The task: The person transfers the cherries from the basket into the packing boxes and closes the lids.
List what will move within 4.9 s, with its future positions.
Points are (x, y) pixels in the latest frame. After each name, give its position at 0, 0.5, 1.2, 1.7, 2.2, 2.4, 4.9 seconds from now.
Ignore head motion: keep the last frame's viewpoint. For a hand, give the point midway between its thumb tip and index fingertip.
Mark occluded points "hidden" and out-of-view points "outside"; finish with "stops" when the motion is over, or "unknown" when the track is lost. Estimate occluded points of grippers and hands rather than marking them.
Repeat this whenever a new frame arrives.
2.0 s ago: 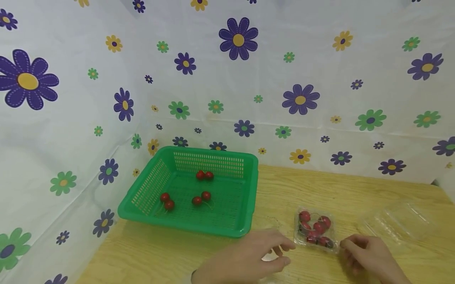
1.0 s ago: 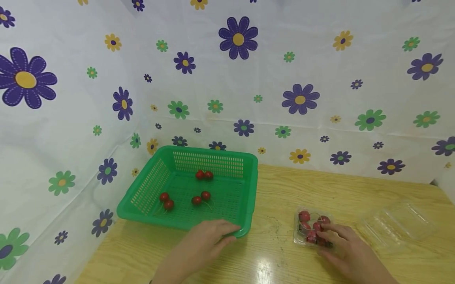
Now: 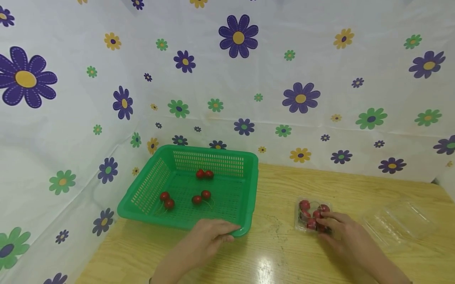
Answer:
green plastic basket: (193, 189) (191, 183) stops
closed clear box of cherries: (314, 217) (314, 208) (316, 199) (321, 188) (329, 185) (332, 183) (333, 181)
open clear plastic clamshell box: (398, 224) (398, 224) (398, 224) (398, 224) (398, 224) (398, 224) (338, 241)
left hand: (230, 228) (227, 220) (224, 212) (224, 212) (225, 213) (225, 213) (163, 195)
right hand: (306, 224) (305, 214) (306, 205) (312, 195) (319, 191) (320, 190) (343, 255)

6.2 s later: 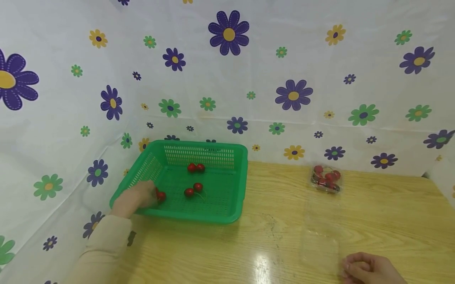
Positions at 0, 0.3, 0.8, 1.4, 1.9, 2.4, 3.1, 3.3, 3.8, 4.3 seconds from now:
open clear plastic clamshell box: (323, 232) (319, 230) (315, 224) (314, 224) (312, 222) (310, 221) stops
pair of red cherries: (159, 195) (159, 197) (168, 200) (176, 196) (181, 194) (190, 193) (208, 193) (214, 195) (234, 203) (248, 217)
left hand: (152, 199) (156, 193) (162, 188) (168, 185) (172, 184) (179, 184) (196, 188) (202, 190) (221, 197) (234, 209)
right hand: (328, 259) (324, 257) (315, 252) (311, 255) (312, 251) (310, 249) stops

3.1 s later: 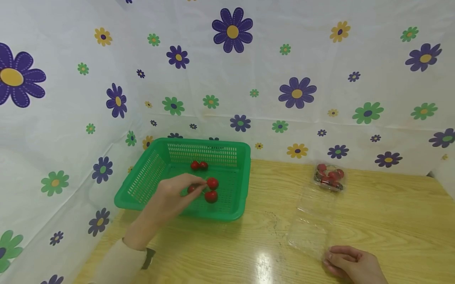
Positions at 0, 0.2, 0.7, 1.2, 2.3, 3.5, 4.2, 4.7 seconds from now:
pair of red cherries: (212, 190) (217, 192) (237, 200) (251, 214) (277, 234) (307, 236) (308, 242) (312, 244)
left hand: (200, 185) (206, 187) (224, 194) (237, 206) (262, 224) (292, 222) (294, 223) (289, 225)

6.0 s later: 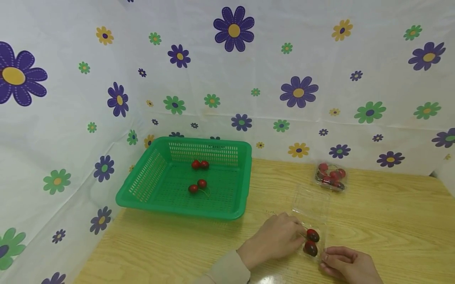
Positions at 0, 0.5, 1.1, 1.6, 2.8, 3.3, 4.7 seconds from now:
left hand: (293, 232) (298, 238) (298, 237) (294, 241) (246, 216) (231, 203) (199, 160)

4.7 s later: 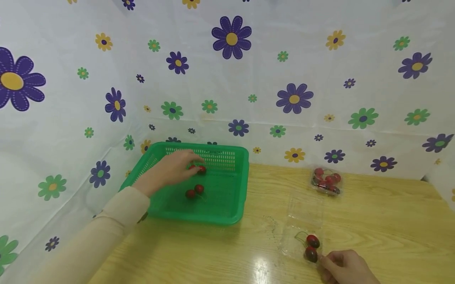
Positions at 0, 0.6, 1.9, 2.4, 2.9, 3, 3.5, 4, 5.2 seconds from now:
pair of red cherries: (198, 170) (198, 170) (198, 170) (200, 171) (196, 173) (196, 174) (187, 177) (187, 176) (172, 201)
left hand: (196, 165) (194, 157) (192, 166) (191, 168) (190, 166) (190, 166) (189, 166) (186, 170) (182, 178)

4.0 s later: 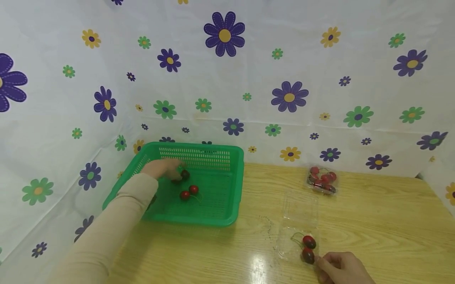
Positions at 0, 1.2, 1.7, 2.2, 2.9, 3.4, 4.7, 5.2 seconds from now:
pair of red cherries: (181, 177) (165, 203) (166, 203) (166, 204) (174, 183) (177, 178) (178, 179) (175, 176)

